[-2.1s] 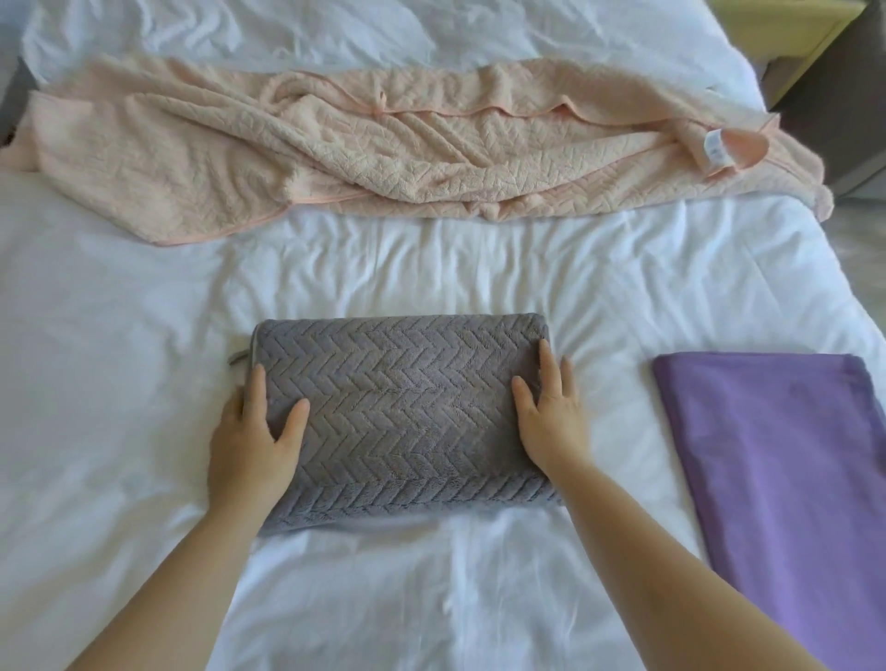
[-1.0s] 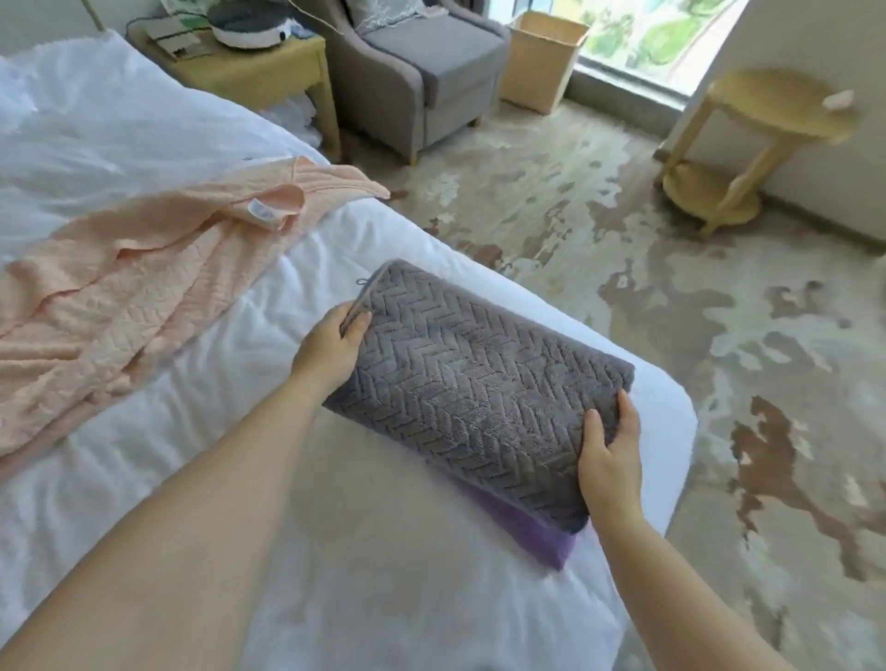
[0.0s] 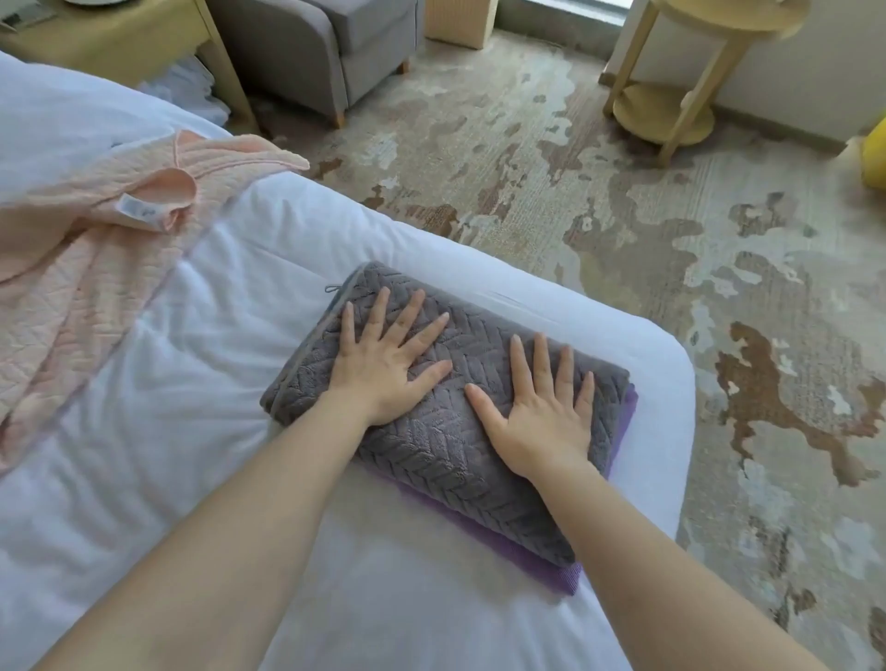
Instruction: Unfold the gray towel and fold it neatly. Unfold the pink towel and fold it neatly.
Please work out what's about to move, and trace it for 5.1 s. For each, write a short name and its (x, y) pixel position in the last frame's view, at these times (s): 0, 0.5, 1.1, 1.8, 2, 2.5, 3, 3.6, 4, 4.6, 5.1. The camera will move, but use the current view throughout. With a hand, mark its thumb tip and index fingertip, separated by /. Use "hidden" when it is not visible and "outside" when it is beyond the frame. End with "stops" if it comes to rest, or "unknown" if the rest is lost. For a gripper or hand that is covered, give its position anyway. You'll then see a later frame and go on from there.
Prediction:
pink towel: (90, 270) (90, 270) (90, 270) (90, 270) outside outside hidden hidden hidden hidden hidden
left hand: (446, 360)/(444, 307) (445, 370)/(442, 323) (59, 556)/outside outside outside outside unknown
right hand: (475, 383)/(518, 330) (470, 392)/(513, 348) (312, 390)/(309, 342) outside outside outside unknown

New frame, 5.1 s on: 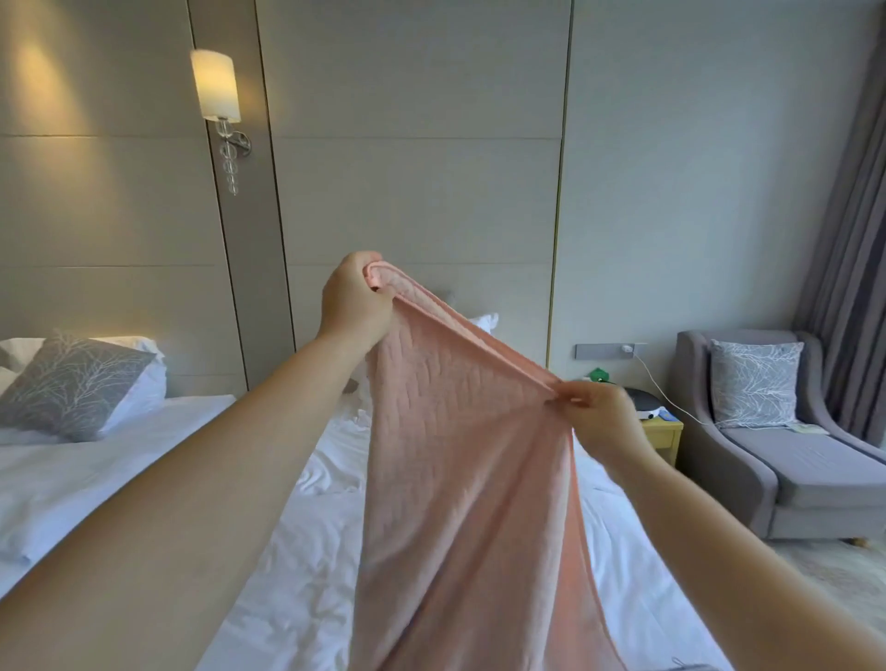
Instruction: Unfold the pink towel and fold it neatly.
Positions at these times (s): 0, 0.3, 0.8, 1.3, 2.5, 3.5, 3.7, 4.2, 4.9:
pink towel: (471, 491) (489, 515) (503, 547) (482, 554) (526, 562) (545, 591) (534, 600) (510, 610) (496, 626)
left hand: (381, 282)/(375, 252) (406, 358)/(375, 321) (491, 400)/(506, 395) (448, 386)/(477, 373) (515, 479)/(517, 418) (491, 406)/(456, 427) (474, 420)/(436, 440) (468, 465)/(441, 466) (503, 514)/(503, 460)
right hand: (551, 404)/(540, 392) (537, 395)/(519, 391) (529, 506)/(525, 493) (480, 479)/(475, 451) (535, 428)/(528, 424) (577, 487)/(572, 486) (573, 525)/(594, 524) (582, 519)/(593, 510) (521, 488)/(525, 477)

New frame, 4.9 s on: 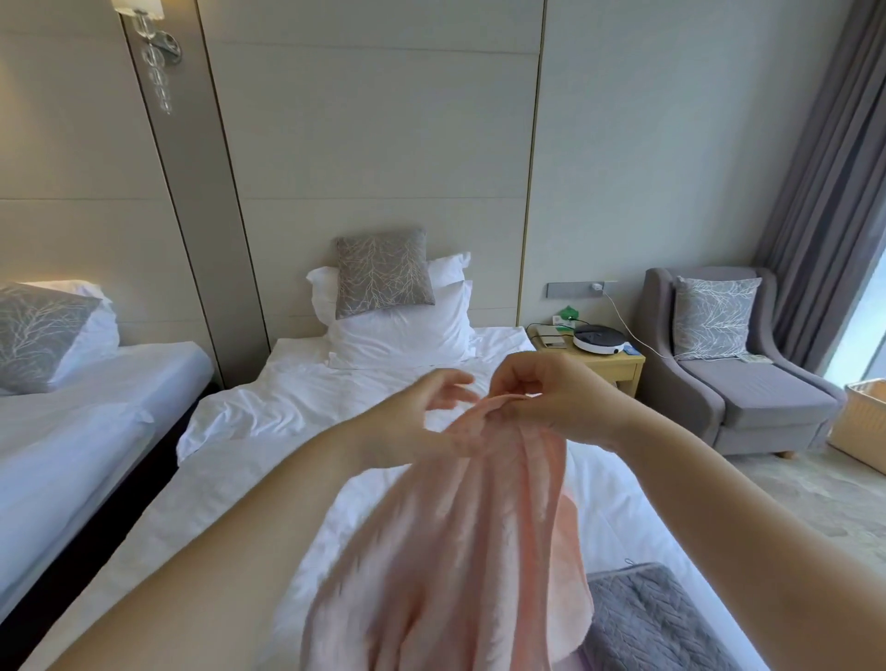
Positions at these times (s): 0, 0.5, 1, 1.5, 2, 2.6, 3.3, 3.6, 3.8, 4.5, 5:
pink towel: (464, 553) (446, 546) (441, 555) (453, 544) (451, 542) (420, 524) (415, 482) (410, 484) (404, 483) (420, 530) (455, 530)
left hand: (474, 444)/(474, 391) (450, 400)/(454, 384) (449, 405)/(462, 380) (487, 401)/(484, 369) (478, 373)/(484, 379) (301, 275)/(301, 277) (392, 295)/(390, 293) (385, 302)/(390, 288) (346, 294)/(351, 282) (399, 343)/(383, 365) (465, 376)/(461, 383)
right hand: (491, 418)/(496, 406) (480, 440)/(466, 411) (471, 431)/(467, 419) (486, 395)/(479, 390) (483, 403)/(486, 397) (489, 436)/(497, 451) (501, 475)/(495, 469) (472, 485)/(473, 491) (501, 500)/(519, 502) (487, 391)/(478, 387) (464, 391)/(482, 406)

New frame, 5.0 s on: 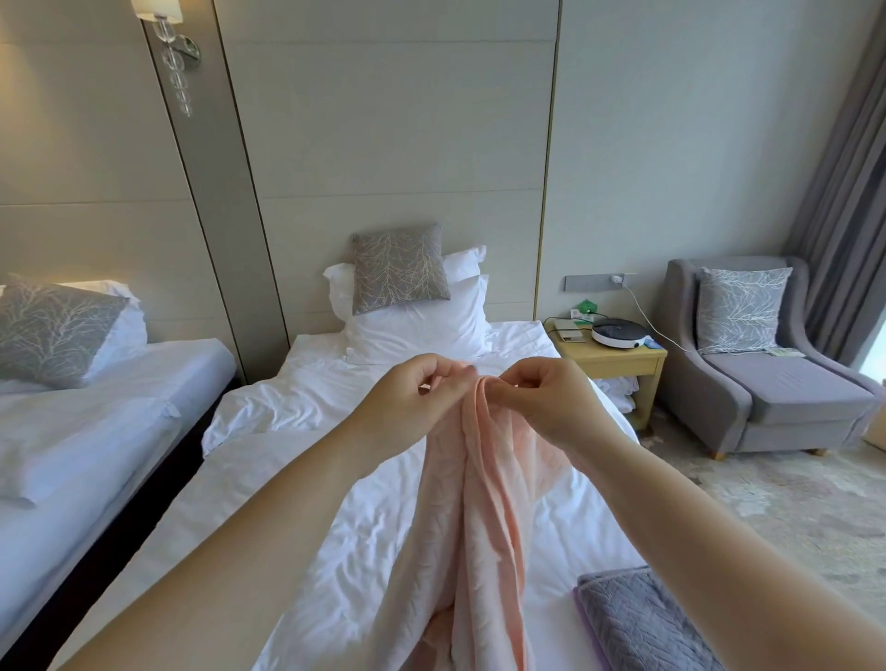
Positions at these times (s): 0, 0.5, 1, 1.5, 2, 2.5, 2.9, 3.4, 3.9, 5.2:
pink towel: (468, 526) (443, 503) (430, 497) (428, 510) (448, 503) (425, 456) (430, 438) (435, 440) (416, 345) (398, 642)
left hand: (478, 372)/(474, 379) (396, 333)/(398, 337) (326, 352)/(330, 352) (358, 360)/(363, 363) (309, 386)/(312, 392) (296, 316)/(305, 313) (272, 267)/(280, 262) (313, 308)/(323, 305) (317, 230)/(321, 230) outside
right hand: (477, 387)/(495, 402) (493, 481)/(496, 471) (534, 443)/(546, 441) (535, 520)/(543, 508) (587, 448)/(599, 424) (592, 418)/(596, 400) (589, 300)/(590, 304) (537, 307)/(534, 294) (494, 230)/(492, 224) outside

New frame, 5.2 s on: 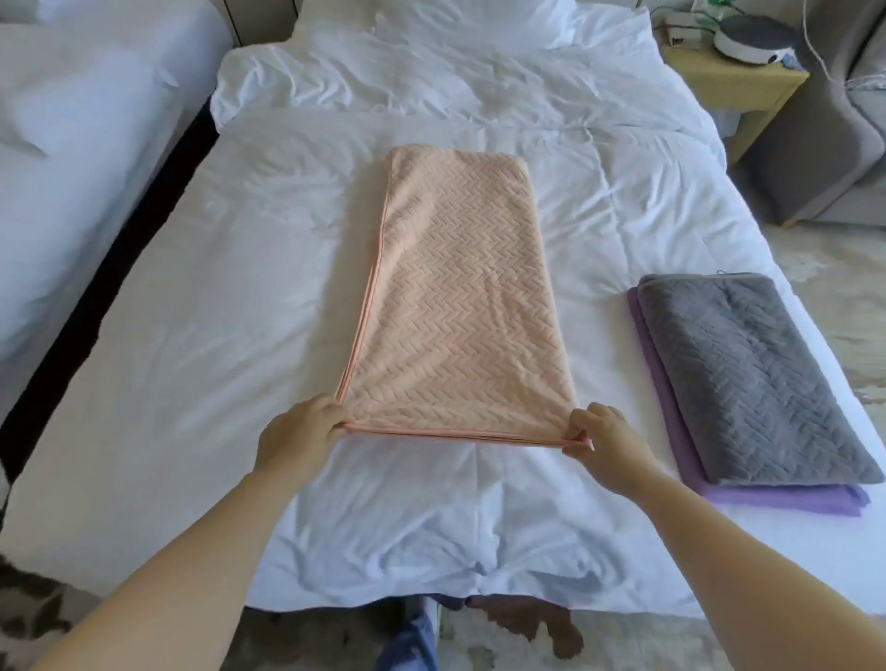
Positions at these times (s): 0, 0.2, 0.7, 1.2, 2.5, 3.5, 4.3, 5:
pink towel: (461, 297) (463, 367) (461, 422) (460, 413) (460, 322) (464, 326) (465, 337) (462, 361)
left hand: (343, 426)/(349, 421) (334, 520)/(343, 509) (342, 601)/(348, 585) (428, 425)/(416, 390) (434, 249)/(427, 248) (409, 210)/(409, 207) (377, 211)/(376, 205) (442, 261)/(430, 245)
right hand: (562, 447)/(566, 440) (576, 544)/(580, 537) (563, 618)/(560, 597) (490, 397)/(505, 360) (513, 259)/(504, 251) (530, 232)/(523, 223) (525, 231)/(521, 227) (521, 228)/(526, 221)

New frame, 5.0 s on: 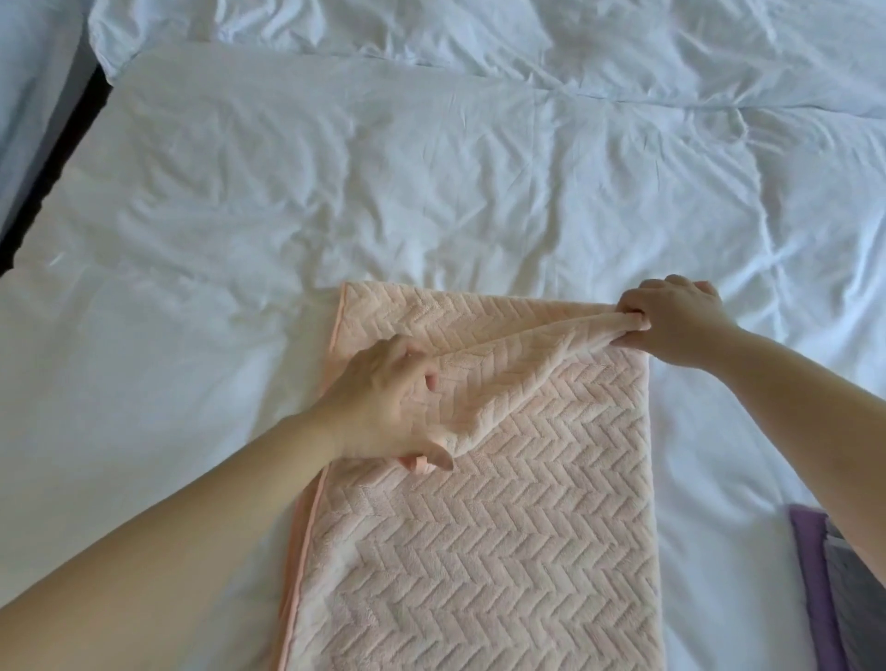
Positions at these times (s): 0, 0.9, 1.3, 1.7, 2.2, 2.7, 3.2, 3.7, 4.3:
pink towel: (478, 491) (481, 484) (474, 477) (473, 479) (475, 468) (467, 475) stops
left hand: (451, 466)/(432, 388) (367, 260)/(364, 274) (347, 287)/(342, 285) (370, 279)/(368, 286) (359, 267)/(353, 261) (462, 319)/(468, 276) (466, 371)/(459, 322) (450, 532)/(447, 467) outside
right hand: (606, 334)/(616, 317) (606, 345)/(612, 327) (612, 333)/(618, 301) (617, 334)/(617, 305) (613, 296)/(624, 285) (535, 318)/(548, 274) (529, 346)/(548, 304) (498, 516)/(520, 456) outside

